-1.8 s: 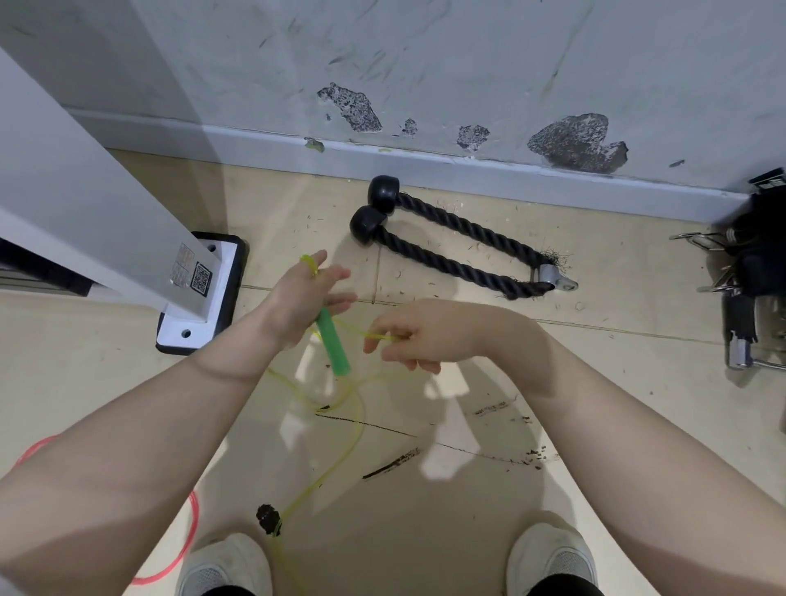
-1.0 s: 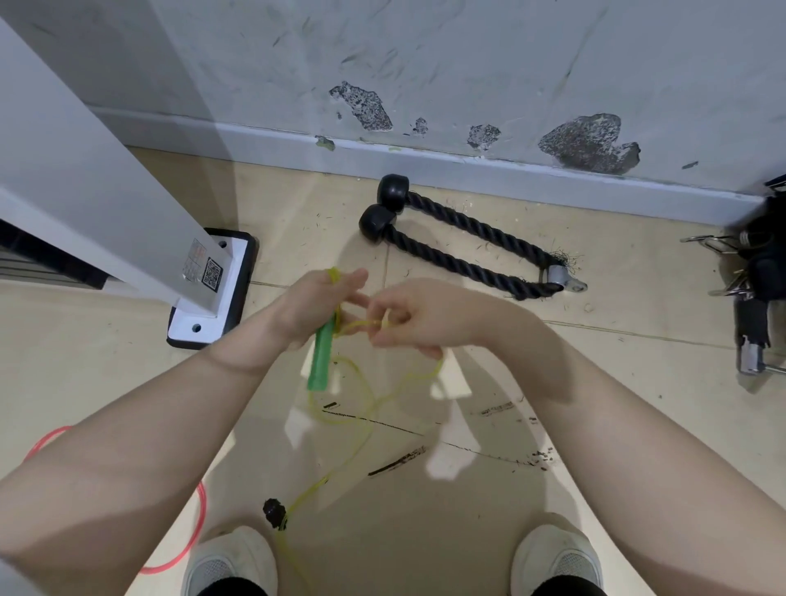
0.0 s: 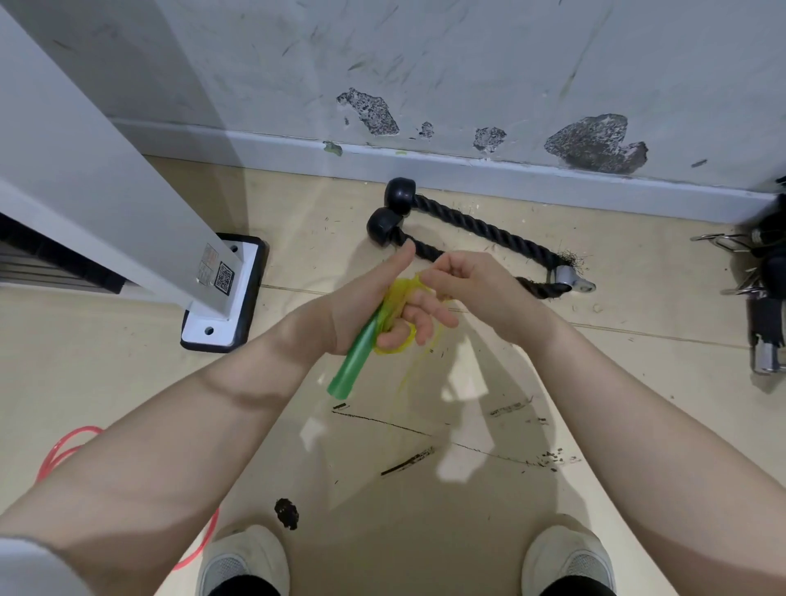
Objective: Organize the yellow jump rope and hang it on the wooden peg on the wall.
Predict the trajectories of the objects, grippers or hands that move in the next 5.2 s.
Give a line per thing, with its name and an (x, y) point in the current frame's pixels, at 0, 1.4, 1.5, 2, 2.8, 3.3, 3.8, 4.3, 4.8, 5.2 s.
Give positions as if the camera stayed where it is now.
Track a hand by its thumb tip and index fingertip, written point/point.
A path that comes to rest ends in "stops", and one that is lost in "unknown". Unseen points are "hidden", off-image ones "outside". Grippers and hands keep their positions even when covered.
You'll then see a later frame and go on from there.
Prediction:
yellow jump rope with green handles: (391, 310) (349, 327) (389, 308) (343, 290) (364, 312) (384, 259) (428, 309) (389, 286) (405, 320) (415, 309)
left hand: (424, 245)/(455, 327) (377, 271)/(386, 270) (408, 248)/(453, 305) (369, 245)/(348, 228) (389, 260)/(391, 266) (410, 206)/(425, 201) (460, 243)/(499, 293) (411, 266)/(401, 288) (421, 287)/(402, 315) (433, 247)/(426, 281)
right hand: (418, 273)/(426, 289) (441, 232)/(444, 248) (468, 173)/(465, 195) (413, 353)/(417, 375) (394, 314)/(395, 331) (404, 308)/(400, 336) (430, 275)/(434, 293) (401, 291)/(419, 284) (400, 268)/(378, 276) (419, 258)/(421, 282)

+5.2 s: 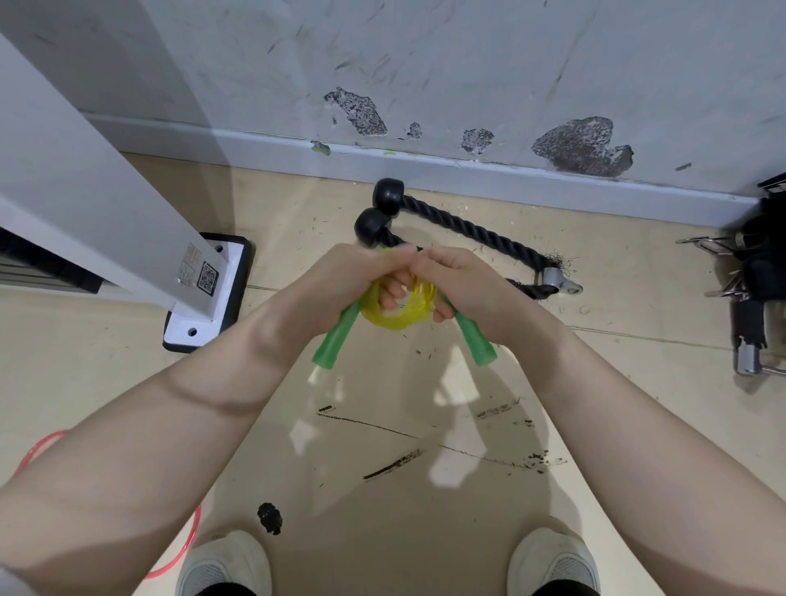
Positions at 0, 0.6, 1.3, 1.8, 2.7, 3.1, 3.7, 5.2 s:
yellow jump rope with green handles: (398, 310) (396, 282) (387, 277) (389, 275) (431, 269) (546, 37) hidden hidden
left hand: (416, 248)/(409, 282) (385, 234)/(402, 245) (367, 245)/(380, 253) (383, 239)/(392, 253) (427, 219)/(413, 249) outside unknown
right hand: (402, 258)/(404, 283) (410, 275)/(411, 292) (437, 231)/(428, 234) (410, 265)/(407, 233) (475, 219)/(407, 258) (548, 37)/(534, 11) unknown

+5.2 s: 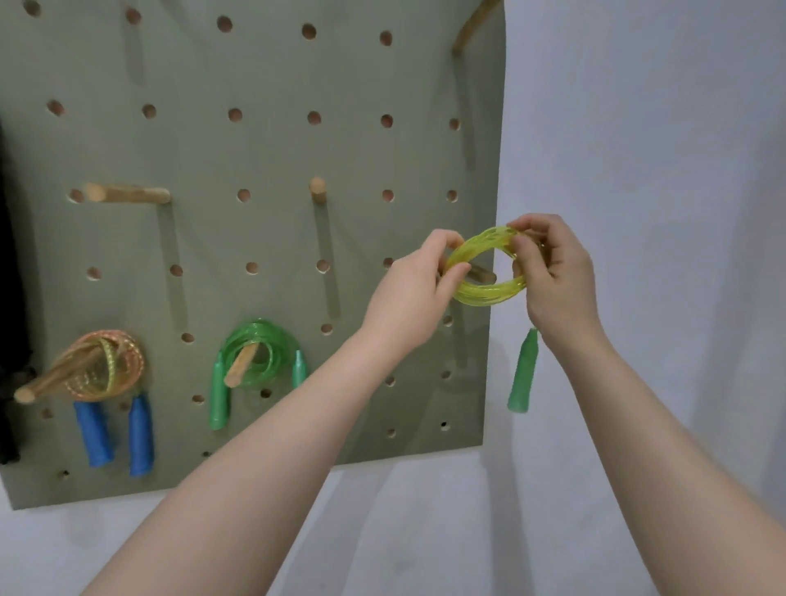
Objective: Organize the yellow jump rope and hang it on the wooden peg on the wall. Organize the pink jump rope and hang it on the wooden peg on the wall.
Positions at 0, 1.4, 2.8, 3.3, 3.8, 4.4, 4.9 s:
left hand: (467, 256)/(465, 244) outside unknown
right hand: (518, 234)/(508, 228) outside unknown

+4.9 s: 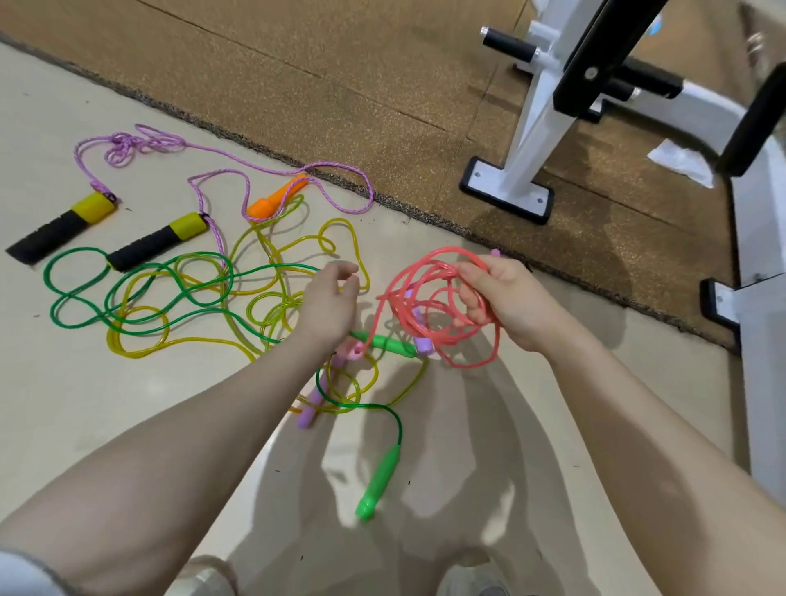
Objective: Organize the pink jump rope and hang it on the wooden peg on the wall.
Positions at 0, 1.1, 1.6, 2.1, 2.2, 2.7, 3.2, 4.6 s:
pink jump rope: (436, 305) (404, 291) (463, 291) (449, 299) (480, 290) (448, 341) (439, 315) (373, 347)
left hand: (345, 275)/(355, 270) (381, 232)/(397, 247) (333, 249)/(345, 259) (231, 260)/(240, 260) (232, 294)/(230, 293) (457, 322)/(465, 332) (385, 302)/(388, 319) (365, 292)/(369, 298)
right hand: (455, 265)/(462, 294) (414, 279)/(393, 287) (497, 256)/(486, 267) (532, 280)/(520, 283) (560, 298)/(550, 297) (496, 254)/(483, 275) (545, 285)/(539, 282) (429, 379)/(409, 377)

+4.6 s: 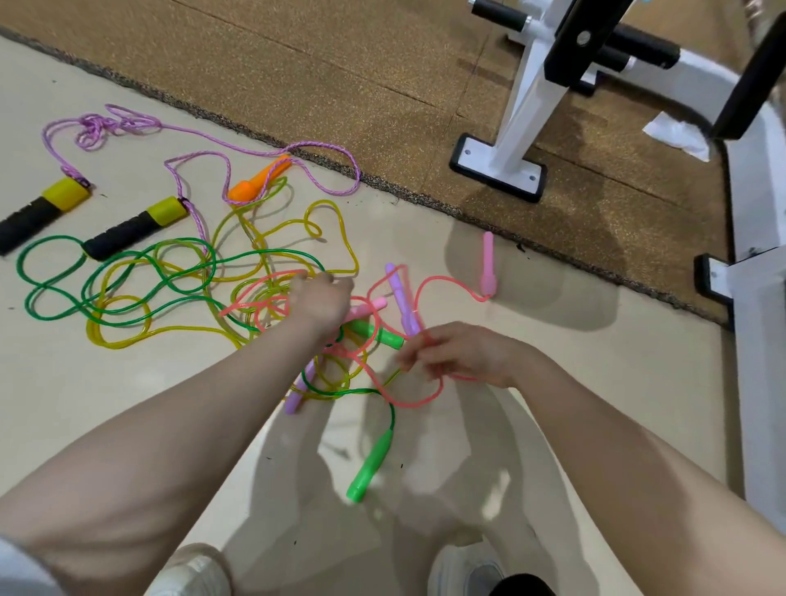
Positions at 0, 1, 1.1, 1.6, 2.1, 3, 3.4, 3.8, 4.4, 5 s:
pink jump rope: (362, 332) (412, 331) (413, 324) (382, 345) (400, 322) (339, 325) (356, 350) (363, 328) (361, 326) (329, 327)
left hand: (350, 274)/(354, 280) (384, 261)/(402, 259) (383, 254)/(401, 249) (445, 270)/(419, 248) (368, 297)/(373, 298) (304, 266)/(312, 220) (390, 301)/(400, 311) (383, 284)/(417, 259) (381, 277)/(411, 330) (332, 258)/(371, 279)
right hand: (417, 362)/(396, 360) (460, 271)/(454, 268) (449, 265)/(445, 249) (403, 296)/(404, 304) (416, 319)/(436, 311) (388, 338)/(371, 339) (374, 340)/(387, 331) (400, 335)/(401, 339) (391, 286)/(409, 283) (359, 404)/(361, 402)

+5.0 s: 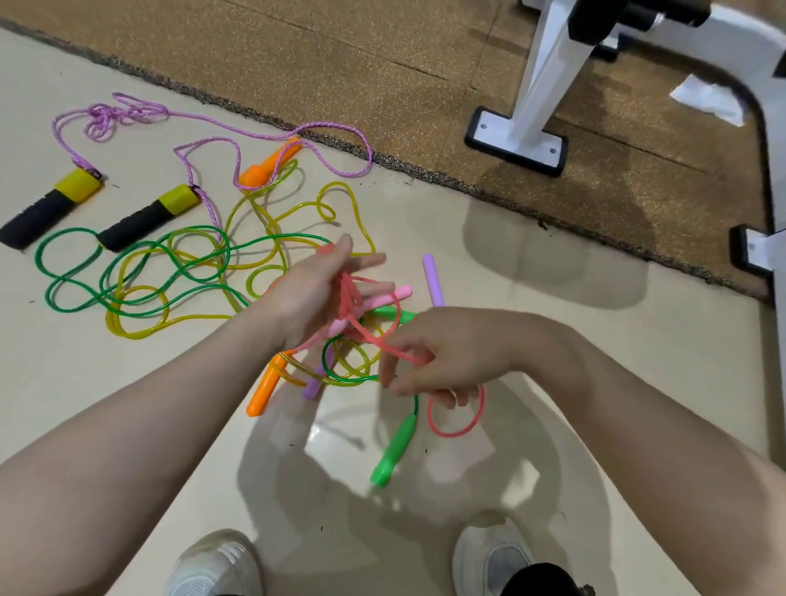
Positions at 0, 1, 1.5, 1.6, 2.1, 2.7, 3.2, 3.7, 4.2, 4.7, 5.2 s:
pink jump rope: (351, 307) (375, 314) (349, 292) (364, 307) (366, 292) (403, 295) (331, 263) (392, 303) (415, 307) (356, 283) (386, 331)
left hand: (351, 235)/(393, 257) (389, 251)/(413, 326) (343, 248)/(385, 256) (376, 296)/(391, 319) (386, 248)/(395, 248) (421, 264)/(473, 295) (322, 208)/(327, 207) (401, 284)/(389, 265) (427, 304)/(435, 315) (361, 239)/(370, 247) (413, 275)/(419, 344)
right hand: (387, 385)/(388, 384) (425, 265)/(400, 265) (451, 321)/(452, 340) (463, 273)/(458, 293) (417, 393)/(412, 377) (474, 201)/(464, 225) (432, 296)/(428, 309) (431, 297)/(409, 306) (476, 209)/(461, 262) (388, 421)/(383, 385) (431, 255)/(444, 262)

